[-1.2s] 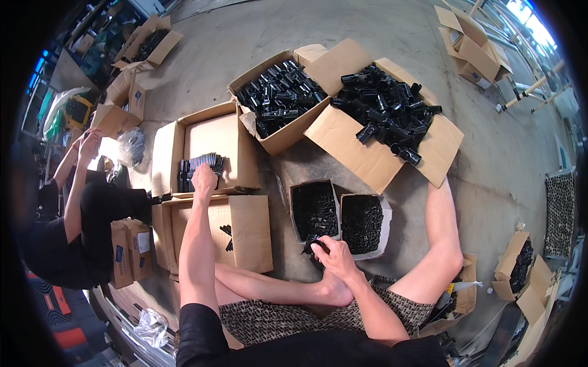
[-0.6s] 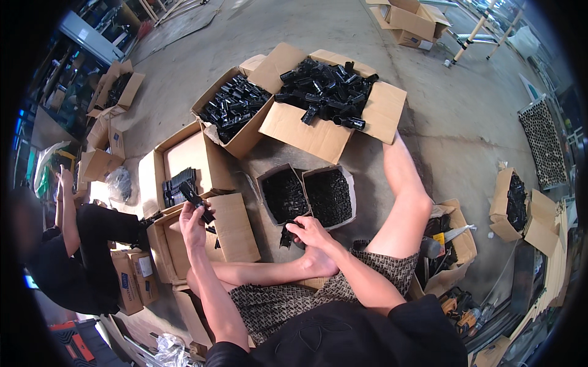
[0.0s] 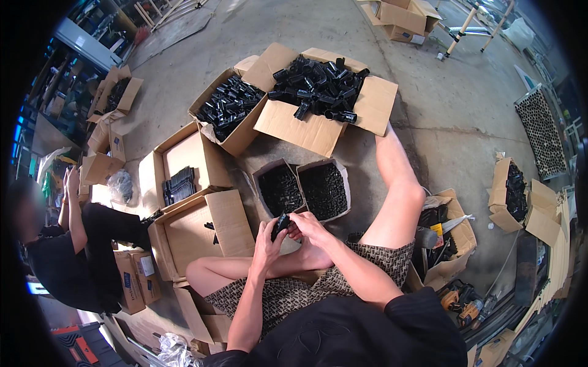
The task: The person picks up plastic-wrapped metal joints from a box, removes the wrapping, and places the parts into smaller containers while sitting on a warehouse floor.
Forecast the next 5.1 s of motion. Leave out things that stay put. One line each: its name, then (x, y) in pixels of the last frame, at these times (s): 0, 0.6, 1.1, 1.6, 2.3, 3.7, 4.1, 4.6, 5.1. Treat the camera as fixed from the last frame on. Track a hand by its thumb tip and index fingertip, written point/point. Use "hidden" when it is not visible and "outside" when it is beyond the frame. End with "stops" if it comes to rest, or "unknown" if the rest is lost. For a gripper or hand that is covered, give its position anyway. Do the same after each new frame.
black metal joint half: (286, 227) (285, 229) (274, 219) (275, 218) (277, 220) (281, 224) (274, 226) (278, 225) (280, 225)
small black nut: hidden hidden hidden hidden hidden hidden hidden (305, 202) (280, 219)
left hand: (285, 230)/(278, 219) (287, 234)/(280, 222) (277, 224)/(266, 216) (277, 224)/(268, 217) (279, 225)/(270, 218) (278, 225)/(274, 222) (264, 220)/(267, 220) (270, 220)/(270, 220) (272, 221)/(270, 220)
right hand: (289, 213)/(287, 226) (289, 215)/(291, 227) (288, 190)/(290, 189) (279, 194)/(283, 191) (279, 207)/(282, 202) (288, 223)/(285, 221) (323, 209)/(326, 203) (308, 205)/(306, 200) (280, 221)/(282, 217)

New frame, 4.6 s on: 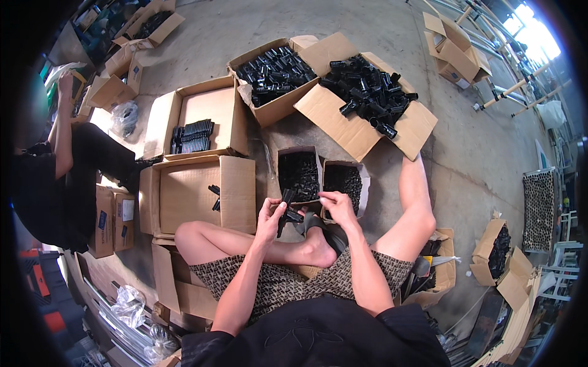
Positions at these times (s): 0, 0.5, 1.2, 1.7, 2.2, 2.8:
black metal joint half: (289, 211) (290, 211) (289, 209) (289, 208) (290, 209) (300, 223)
black metal joint half: (286, 206) (286, 206) (284, 205) (286, 203) (287, 204) (294, 221)
small black nut: (320, 195) (291, 205) hidden hidden hidden hidden
left hand: (283, 203)/(281, 203) (285, 205)/(282, 203) (286, 205)/(282, 202) (286, 205)/(282, 202) (287, 205)/(283, 203) (283, 226)/(286, 204)
right hand: (321, 200)/(321, 194) (292, 207)/(294, 204) (293, 204)/(295, 208) (294, 207)/(295, 204) (294, 206)/(295, 207) (301, 209)/(297, 215)

